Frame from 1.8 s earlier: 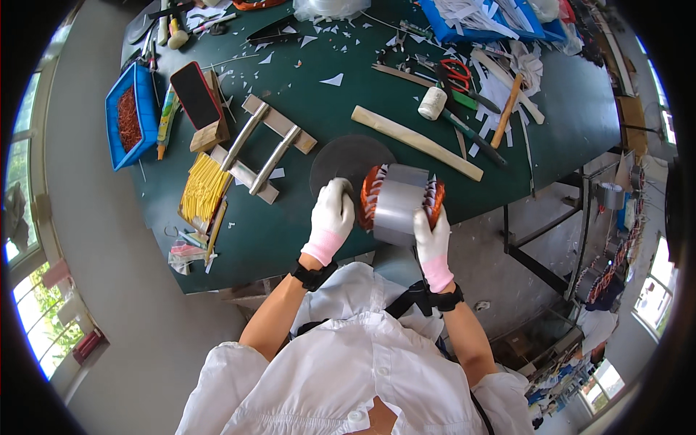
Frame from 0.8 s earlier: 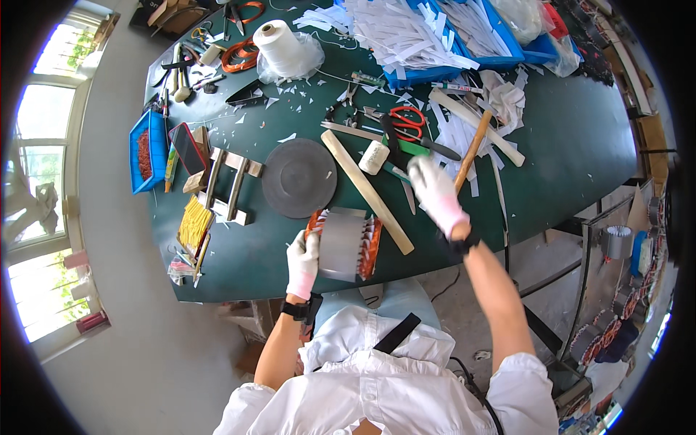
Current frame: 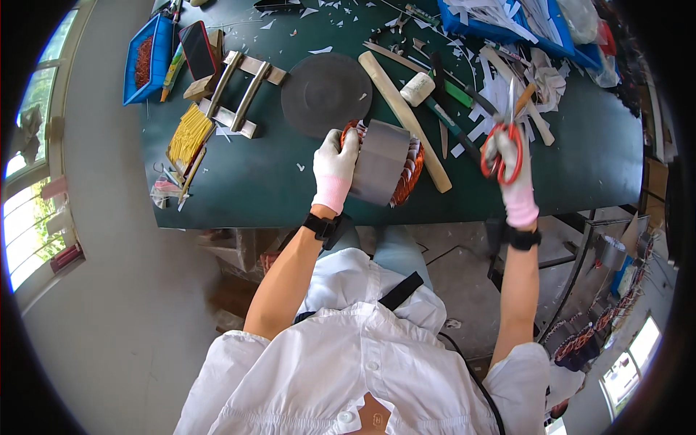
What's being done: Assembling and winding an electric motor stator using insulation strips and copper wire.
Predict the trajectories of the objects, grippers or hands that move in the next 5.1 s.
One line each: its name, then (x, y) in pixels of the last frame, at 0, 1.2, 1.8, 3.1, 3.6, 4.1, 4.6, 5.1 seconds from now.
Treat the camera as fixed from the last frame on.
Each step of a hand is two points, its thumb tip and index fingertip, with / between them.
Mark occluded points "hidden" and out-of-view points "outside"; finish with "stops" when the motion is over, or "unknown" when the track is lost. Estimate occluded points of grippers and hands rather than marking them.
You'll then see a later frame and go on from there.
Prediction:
steel stator with copper windings: (382, 163) (384, 163) (384, 164) (375, 190) (374, 191) (372, 194) (372, 197) (367, 204)
red-handled scissors: (506, 139) (416, 224) (425, 211) (412, 245) (411, 245) (410, 247) (411, 238) (428, 240)
left hand: (350, 132)/(350, 142) (355, 130)/(353, 141) (353, 134)/(353, 142) (352, 162)/(347, 170) (352, 163)/(347, 169) (348, 171)/(345, 173) (346, 177)/(345, 177) (342, 194)/(342, 195)
right hand: (497, 129)/(490, 122) (415, 213)/(402, 227) (434, 193)/(411, 213) (417, 234)/(398, 252) (416, 235)/(397, 251) (419, 232)/(395, 250) (428, 219)/(400, 240) (424, 226)/(416, 237)

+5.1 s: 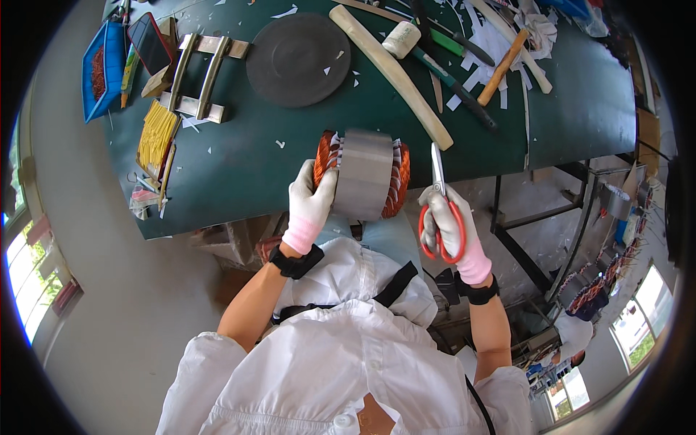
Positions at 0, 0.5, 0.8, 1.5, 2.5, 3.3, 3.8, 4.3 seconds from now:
steel stator with copper windings: (362, 175) (367, 135) (367, 133) (365, 132) (364, 153) (360, 169) (362, 136) (357, 153)
red-handled scissors: (440, 209) (434, 145) (427, 199) (416, 188) (414, 201) (418, 221) (420, 192) (417, 214)
left hand: (332, 168)/(332, 169) (330, 107)/(340, 120) (332, 110)/(339, 117) (331, 111)/(339, 116) (333, 119)/(331, 132) (335, 143)/(337, 157) (328, 104)/(337, 114) (332, 118)/(332, 124)
right hand: (432, 192)/(423, 206) (413, 140)/(419, 130) (438, 181)/(407, 203) (418, 170)/(400, 191) (425, 172)/(398, 196) (426, 196)/(402, 217) (430, 163)/(404, 192) (430, 193)/(401, 216)

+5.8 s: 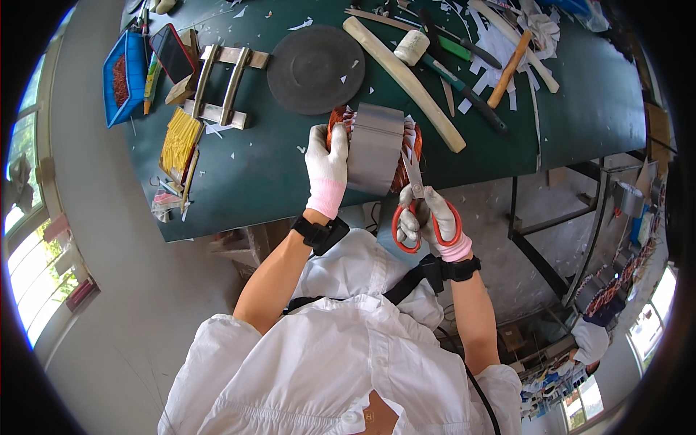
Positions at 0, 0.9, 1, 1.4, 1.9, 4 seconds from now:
steel stator with copper windings: (375, 149) (374, 152) (374, 154) (372, 161) (373, 168) (368, 172)
red-handled scissors: (421, 202) (429, 219) (424, 214) (420, 214) (429, 215) (431, 233)
left hand: (337, 123)/(340, 132) (348, 120)/(347, 129) (349, 119)/(347, 126) (344, 139)/(343, 142) (342, 153)/(341, 151) (386, 191)/(405, 181)
right hand: (433, 183)/(404, 206) (437, 200)/(410, 219) (434, 192)/(406, 212) (420, 194)/(405, 219) (430, 196)/(416, 223) (439, 211)/(415, 236)

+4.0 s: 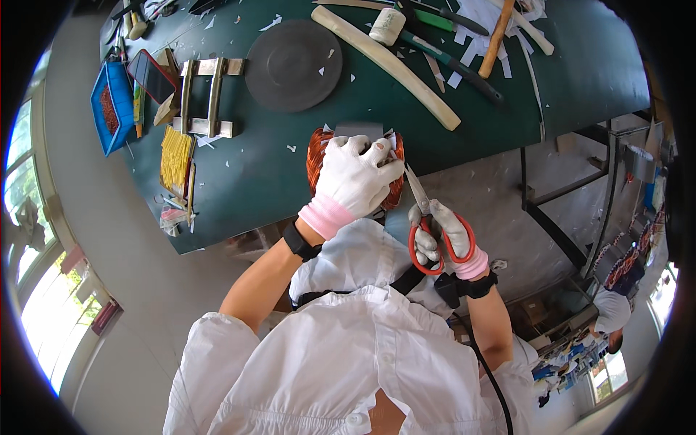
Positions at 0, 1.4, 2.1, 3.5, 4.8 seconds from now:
steel stator with copper windings: (358, 163) (356, 166) (355, 173) (356, 174) (359, 180)
red-handled scissors: (431, 220) (408, 222) (423, 213) (418, 215) (428, 220)
left hand: (379, 180)/(398, 168) (374, 188)/(385, 181) (376, 202)/(384, 196) (378, 209)/(387, 203) (335, 157)/(339, 141)
right hand: (437, 196)/(415, 224) (410, 200)/(392, 225) (426, 187)/(405, 211) (417, 188)/(403, 217) (430, 189)/(411, 222)

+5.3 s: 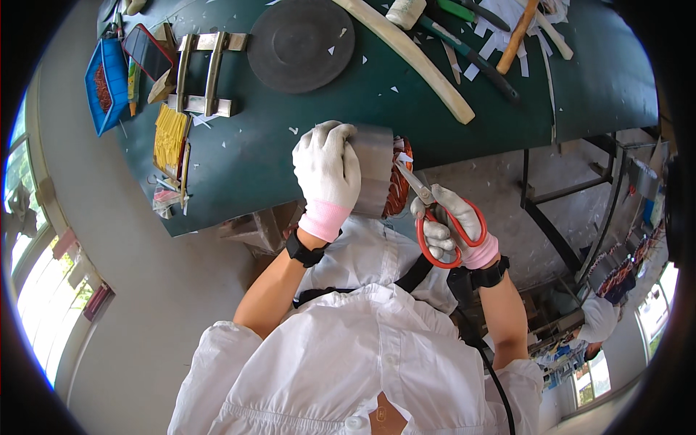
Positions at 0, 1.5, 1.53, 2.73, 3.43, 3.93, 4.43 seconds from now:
steel stator with copper windings: (367, 171) (367, 179) (367, 178) (369, 182) (370, 177) (372, 149) (373, 168)
red-handled scissors: (437, 213) (434, 203) (434, 202) (441, 190) (488, 134) (503, 82) (503, 82)
dark round turntable disc: (301, 45) (301, 45) (301, 45) (301, 45) (301, 45) (301, 43) (298, 95)
left hand: (342, 144)/(349, 132) (327, 153)/(337, 160) (327, 154)/(336, 160) (330, 165)/(337, 171) (328, 152)/(337, 159) (298, 66)/(302, 49) (319, 148)/(340, 151)
right hand: (438, 180)/(417, 215) (435, 171)/(422, 204) (436, 171)/(423, 204) (443, 161)/(431, 188) (477, 122)/(475, 127) (418, 141)/(401, 137) (408, 172)/(395, 162)

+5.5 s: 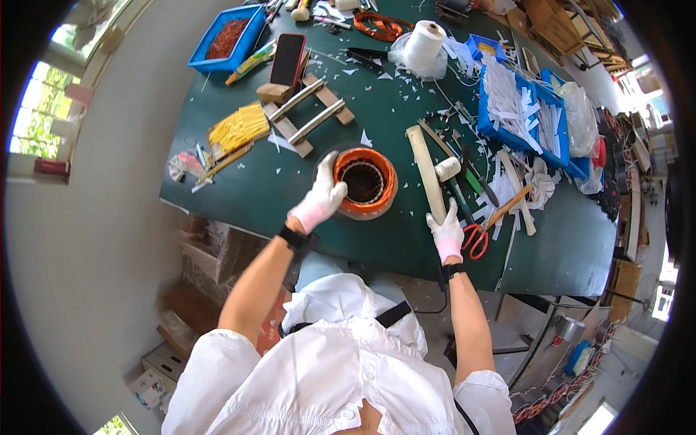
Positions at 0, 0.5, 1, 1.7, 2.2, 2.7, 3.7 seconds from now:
steel stator with copper windings: (363, 183) (352, 182) (357, 170) (358, 166) (365, 168) (357, 179) (356, 195)
long flat wooden stick: (426, 174) (588, 155) (393, 151) (577, 160) (397, 158) (427, 134) (407, 169)
left hand: (338, 185)/(332, 154) (386, 201)/(372, 200) (390, 196)/(373, 193) (392, 186)/(374, 180) (397, 196)/(381, 185) (377, 213)/(365, 200) (359, 207)/(357, 209)
right hand: (430, 216)/(453, 200) (532, 182)/(523, 153) (432, 201)/(439, 192) (492, 168)/(506, 148) (429, 197)/(442, 184) (444, 190)/(461, 188) (408, 219)/(425, 219)

